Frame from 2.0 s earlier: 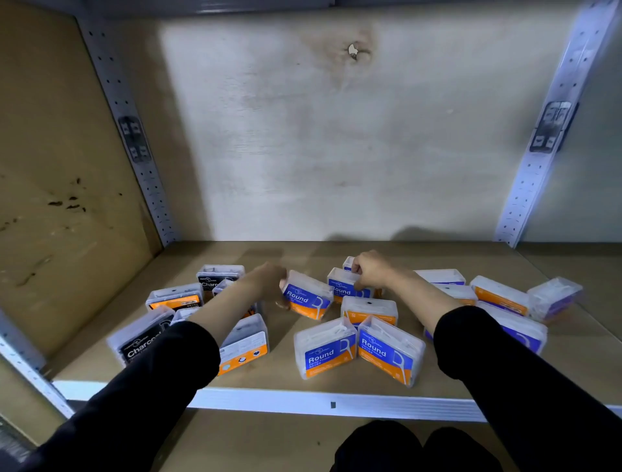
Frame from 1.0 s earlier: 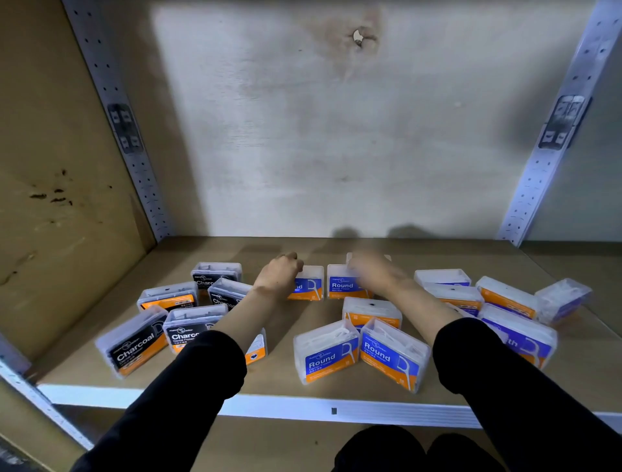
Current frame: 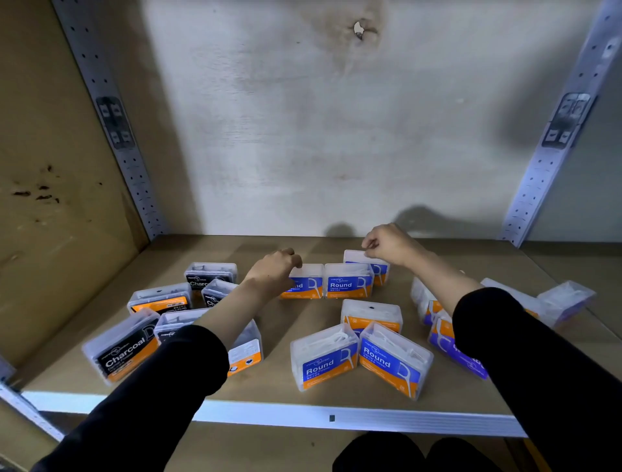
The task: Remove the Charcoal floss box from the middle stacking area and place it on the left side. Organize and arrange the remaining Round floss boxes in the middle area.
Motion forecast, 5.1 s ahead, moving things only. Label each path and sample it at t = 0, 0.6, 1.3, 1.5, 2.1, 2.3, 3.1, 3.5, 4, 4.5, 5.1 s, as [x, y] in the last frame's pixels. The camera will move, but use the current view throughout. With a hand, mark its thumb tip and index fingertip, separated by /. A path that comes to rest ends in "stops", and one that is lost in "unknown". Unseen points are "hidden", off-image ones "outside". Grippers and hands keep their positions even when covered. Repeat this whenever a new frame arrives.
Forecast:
blue Round floss box: [367, 265] [367, 262] [382, 260] [391, 257] [403, 251] [390, 266] [352, 296] [350, 294] [348, 292] [356, 283] [356, 284]
blue Round floss box: [325, 357] [325, 357] [325, 357] [325, 357] [314, 350] [296, 321] [300, 309] [302, 300] [305, 293] [314, 281] [314, 282]
left hand: [293, 277]/[299, 261] [292, 277]/[299, 261] [301, 282]/[305, 274] [328, 305]/[325, 310] [319, 345]/[317, 316] [297, 317]/[300, 289] [291, 304]/[301, 277] [295, 297]/[303, 271] [301, 299]/[305, 259] [309, 292]/[313, 253] [306, 286]/[315, 254]
right hand: [369, 250]/[364, 245] [378, 266]/[372, 249] [391, 262]/[387, 250] [400, 259]/[396, 245] [411, 246]/[406, 226] [400, 258]/[390, 240] [366, 293]/[358, 277] [363, 291]/[355, 273] [357, 288]/[344, 260] [359, 289]/[351, 258] [364, 280]/[356, 259]

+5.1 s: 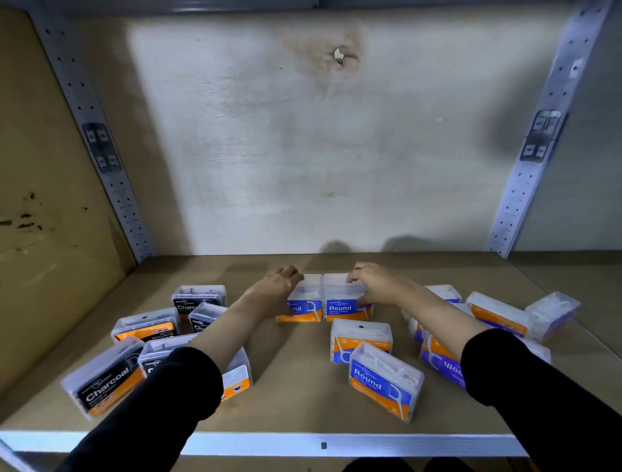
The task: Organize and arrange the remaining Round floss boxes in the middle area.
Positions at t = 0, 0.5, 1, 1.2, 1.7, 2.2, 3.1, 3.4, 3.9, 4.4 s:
blue Round floss box: [361, 339] [361, 339] [334, 343] [317, 346] [327, 335] [320, 350] [319, 352] [304, 339] [301, 323] [301, 321]
blue Round floss box: [385, 381] [385, 381] [383, 379] [382, 375] [382, 376] [383, 373] [377, 362] [362, 338] [349, 321] [348, 319]
left hand: [296, 306]/[305, 273] [347, 313]/[353, 304] [326, 339]/[329, 311] [318, 342]/[318, 310] [332, 327]/[324, 303] [324, 370]/[304, 352] [306, 393]/[308, 350] [285, 344]/[294, 308] [281, 332]/[291, 303] [276, 363]/[293, 324]
right hand: [354, 298]/[346, 276] [368, 329]/[364, 324] [383, 380]/[377, 343] [383, 375]/[374, 339] [385, 375]/[376, 339] [387, 374]/[379, 346] [389, 358]/[373, 331] [377, 332]/[362, 312] [365, 313]/[349, 299] [361, 315]/[348, 297]

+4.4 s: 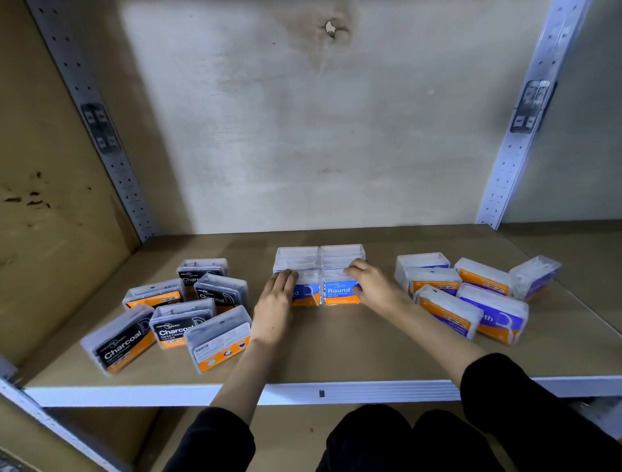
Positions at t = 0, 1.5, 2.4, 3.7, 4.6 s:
blue Round floss box: [344, 286] [350, 290] [349, 289] [357, 292] [357, 292]
left hand: [277, 327]/[292, 291] [263, 268]/[279, 255] [263, 267]/[277, 251] [279, 324]/[281, 309] [422, 339]/[425, 324]
right hand: [356, 281]/[343, 266] [365, 251]/[349, 256] [367, 251]/[354, 250] [397, 310]/[385, 307] [482, 349]/[472, 341]

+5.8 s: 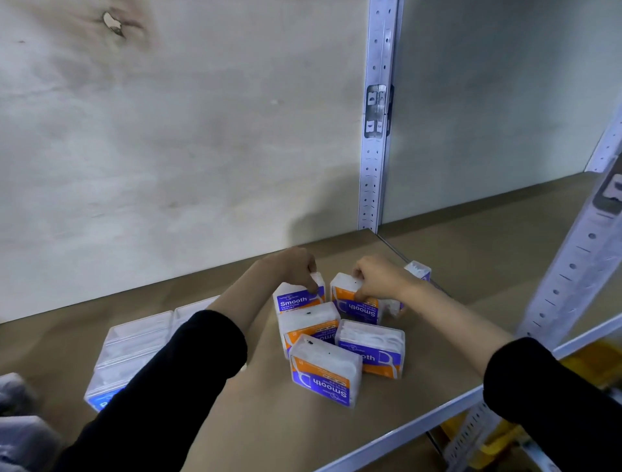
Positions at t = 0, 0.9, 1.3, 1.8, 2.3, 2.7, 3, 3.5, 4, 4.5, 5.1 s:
purple Smooth floss box: [298, 295] [288, 298] [288, 298] [286, 298] [286, 299] [290, 296] [301, 292] [305, 291] [308, 295] stops
purple Smooth floss box: [356, 298] [340, 279] [335, 283] [335, 272] [342, 282] [351, 281] stops
purple Smooth floss box: [309, 326] [309, 326] [309, 326] [309, 326] [309, 326] [309, 326] [309, 326] [309, 326] [309, 326] [308, 327] [324, 309]
purple Smooth floss box: [412, 280] [412, 280] [412, 280] [412, 280] [412, 280] [412, 280] [412, 280] [412, 280] [412, 280] [404, 293] [405, 292]
left hand: [317, 287]/[313, 268] [307, 292]/[301, 272] [306, 292]/[302, 273] [305, 292]/[300, 274] [299, 294]/[298, 266] [291, 293]/[291, 272] [302, 290]/[303, 268] [306, 290]/[307, 268] [307, 287]/[309, 269] [334, 318]/[333, 298] [317, 318]/[306, 295]
right hand: [351, 295]/[354, 279] [342, 284]/[355, 267] [342, 285]/[349, 268] [334, 272]/[334, 250] [351, 287]/[350, 257] [361, 277]/[349, 257] [356, 278]/[347, 255] [353, 273]/[347, 254] [377, 265]/[369, 260] [400, 287]/[379, 275] [396, 289]/[380, 275]

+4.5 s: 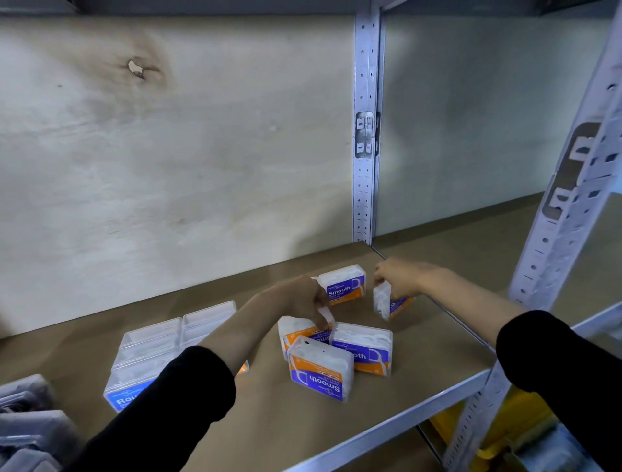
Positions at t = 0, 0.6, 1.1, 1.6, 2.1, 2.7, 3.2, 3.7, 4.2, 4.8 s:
purple Smooth floss box: [305, 330] [319, 313] [306, 314] [305, 326] [313, 319] [312, 316] [310, 310] stops
purple Smooth floss box: [394, 298] [395, 297] [394, 299] [395, 297] [371, 303] [364, 301] [352, 298] stops
left hand: [329, 322]/[328, 304] [314, 322]/[302, 300] [291, 323]/[282, 302] [296, 326]/[297, 296] [309, 319]/[309, 296] [307, 317]/[307, 293] [307, 312]/[304, 287] [307, 314]/[302, 287] [311, 316]/[315, 305] [325, 348]/[317, 332]
right hand: [389, 292]/[371, 282] [386, 294]/[372, 282] [386, 295]/[374, 284] [390, 292]/[378, 281] [360, 300]/[351, 282] [373, 293]/[364, 277] [359, 289]/[351, 272] [358, 292]/[350, 273] [359, 299]/[352, 292] [359, 337]/[356, 323]

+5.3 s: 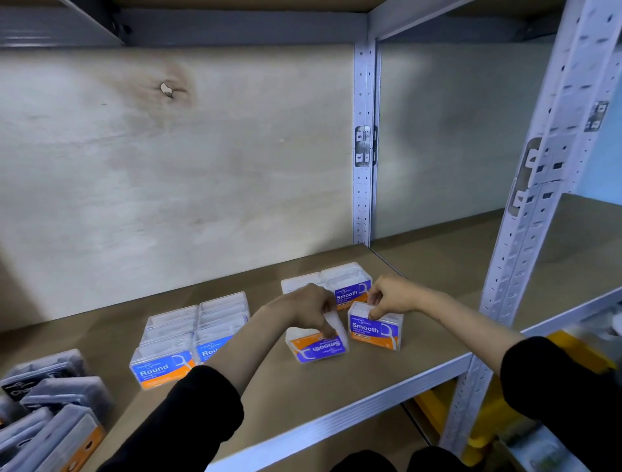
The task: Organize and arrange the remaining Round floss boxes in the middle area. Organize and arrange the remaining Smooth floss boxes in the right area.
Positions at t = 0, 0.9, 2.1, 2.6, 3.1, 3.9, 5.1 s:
purple Smooth floss box: [317, 340] [312, 338] [317, 313] stops
purple Smooth floss box: [375, 326] [377, 324] [357, 304] stops
left hand: [334, 329]/[332, 307] [308, 356]/[290, 318] [319, 315]/[319, 291] [319, 315]/[319, 288] [269, 302]/[268, 290] [282, 294]/[285, 285] [280, 319]/[276, 308]
right hand: [367, 316]/[367, 307] [368, 315]/[370, 304] [364, 298]/[349, 284] [360, 299]/[349, 281] [387, 269]/[376, 264] [370, 272]/[354, 271] [392, 289]/[383, 292]

